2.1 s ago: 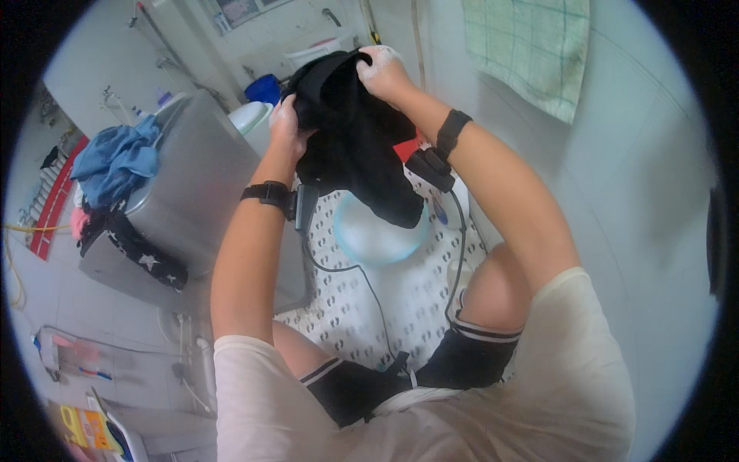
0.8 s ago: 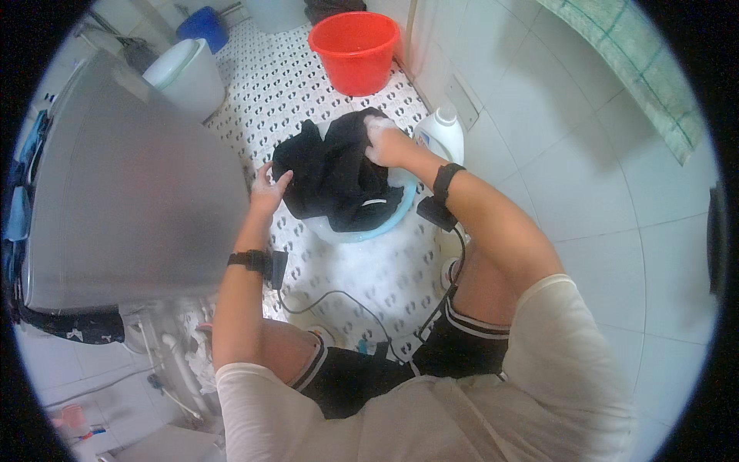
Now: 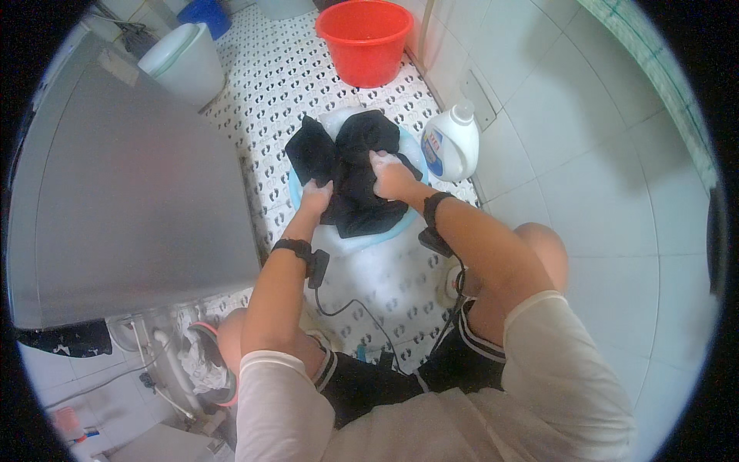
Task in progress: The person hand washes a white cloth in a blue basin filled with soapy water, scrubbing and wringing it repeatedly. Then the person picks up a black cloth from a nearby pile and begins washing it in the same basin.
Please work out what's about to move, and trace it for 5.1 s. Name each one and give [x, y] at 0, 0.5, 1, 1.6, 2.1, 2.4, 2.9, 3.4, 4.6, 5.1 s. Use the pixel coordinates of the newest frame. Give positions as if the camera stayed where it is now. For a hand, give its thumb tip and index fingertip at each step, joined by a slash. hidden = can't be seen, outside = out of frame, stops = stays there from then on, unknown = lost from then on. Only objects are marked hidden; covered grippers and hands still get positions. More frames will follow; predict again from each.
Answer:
black cloth: [351, 173] [337, 172] [349, 169] [348, 178] [344, 180] [348, 165] [332, 140] [350, 169] [354, 188] [351, 188]
left hand: [332, 181]/[322, 178] [303, 172]/[275, 170] [324, 163]/[305, 166] [331, 180]/[324, 182] [329, 187]/[324, 181] [329, 170]/[319, 159] [300, 161]/[298, 143] [310, 169]/[328, 136] [341, 225]/[319, 166] [338, 218]/[321, 166]
right hand: [379, 178]/[372, 152] [354, 163]/[375, 149] [356, 167]/[383, 139] [371, 178]/[378, 171] [366, 174]/[374, 165] [368, 161]/[377, 148] [358, 148]/[368, 124] [400, 123]/[400, 125] [391, 197]/[352, 149] [380, 201]/[352, 160]

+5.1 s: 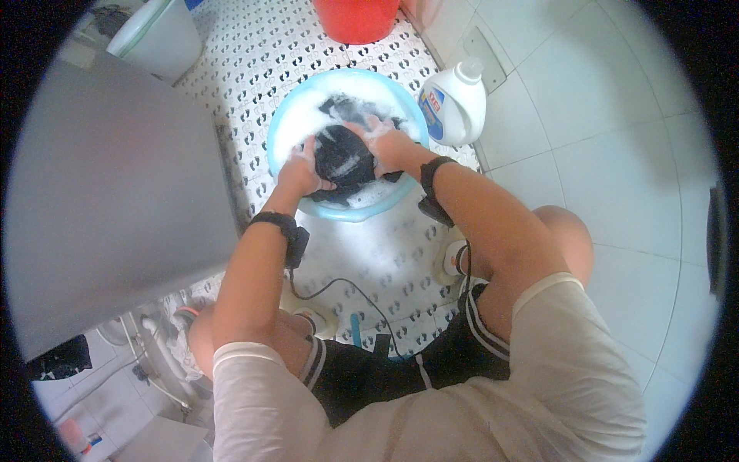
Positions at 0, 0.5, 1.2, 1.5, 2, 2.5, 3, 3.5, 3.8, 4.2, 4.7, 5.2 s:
black cloth: [344, 156] [342, 157] [342, 159] [344, 158] [341, 146] [336, 131] [339, 136] [349, 146] [344, 150] [344, 156] [343, 147] [338, 145]
left hand: [330, 188]/[311, 132] [323, 181]/[312, 145] [317, 171]/[314, 153] [322, 171]/[314, 154] [317, 156]/[311, 134] [295, 119]/[287, 107] [301, 136]/[298, 112] [328, 175]/[322, 144] [320, 165]/[314, 152] [332, 186]/[305, 142] [338, 183]/[316, 131] [331, 173]/[314, 144]
right hand: [376, 169]/[346, 125] [372, 154]/[354, 132] [370, 160]/[371, 157] [371, 155]/[367, 152] [369, 134]/[361, 116] [370, 105]/[365, 87] [377, 120]/[372, 99] [386, 145]/[372, 130] [372, 173]/[372, 148] [370, 171]/[360, 111] [370, 181]/[356, 139] [366, 152]/[360, 144]

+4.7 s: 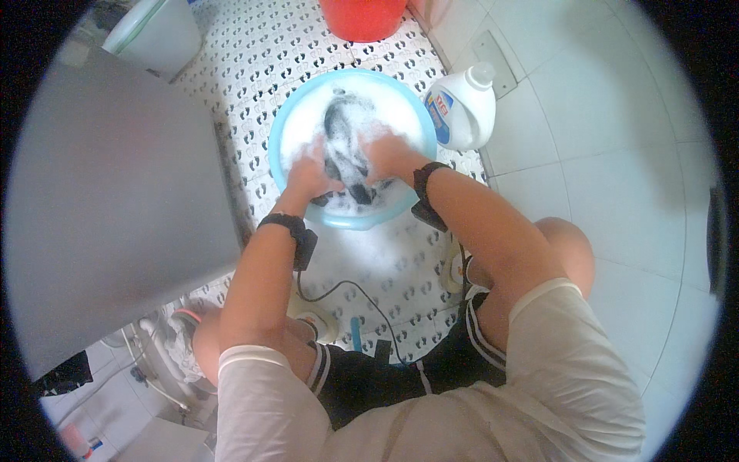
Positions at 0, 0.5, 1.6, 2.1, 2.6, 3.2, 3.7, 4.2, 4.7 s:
black cloth: [346, 150] [341, 147] [352, 158] [347, 164] [336, 149] [346, 134] [361, 155] [345, 157] [344, 154]
left hand: [342, 188]/[320, 133] [334, 177]/[317, 146] [328, 141]/[318, 141] [330, 147]/[328, 153] [298, 129]/[295, 127] [301, 117]/[283, 108] [343, 166]/[317, 164] [340, 196]/[306, 134] [335, 190]/[314, 139]
right hand: [374, 186]/[360, 142] [370, 156]/[364, 148] [362, 133]/[363, 93] [360, 149]/[371, 127] [360, 109]/[356, 95] [370, 92]/[366, 77] [382, 169]/[394, 134] [373, 193]/[369, 146] [376, 173]/[379, 168]

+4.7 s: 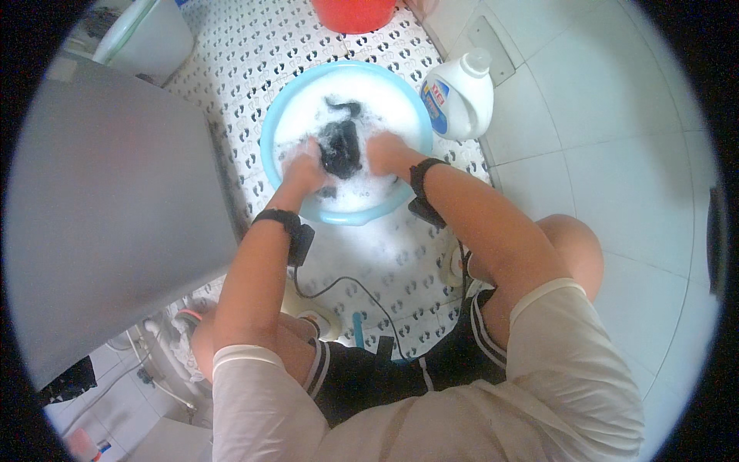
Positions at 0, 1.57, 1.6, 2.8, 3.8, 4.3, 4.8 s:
black cloth: [341, 147] [337, 128] [337, 124] [359, 108] [338, 129] [343, 147] [346, 145]
left hand: [332, 183]/[309, 132] [306, 130]/[302, 109] [303, 129]/[298, 107] [346, 108]/[333, 86] [290, 125]/[280, 118] [335, 196]/[316, 149] [334, 189]/[325, 156]
right hand: [374, 164]/[377, 160] [350, 121]/[352, 97] [349, 119]/[350, 95] [377, 107]/[394, 89] [366, 98]/[404, 70] [362, 180]/[368, 163] [380, 193]/[373, 175]

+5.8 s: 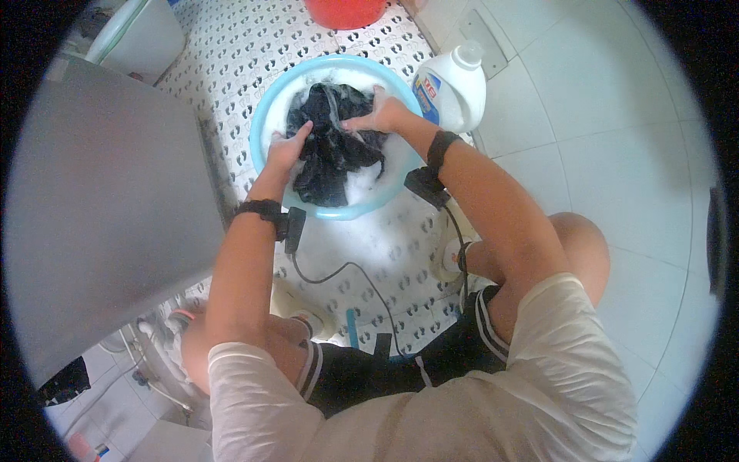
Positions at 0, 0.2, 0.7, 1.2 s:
left hand: [306, 122]/[286, 133] [312, 126]/[305, 134] [295, 126]/[287, 131] [289, 120]/[284, 119]
right hand: [344, 129]/[376, 89] [345, 129]/[374, 101] [337, 116]/[364, 94] [328, 108]/[343, 93]

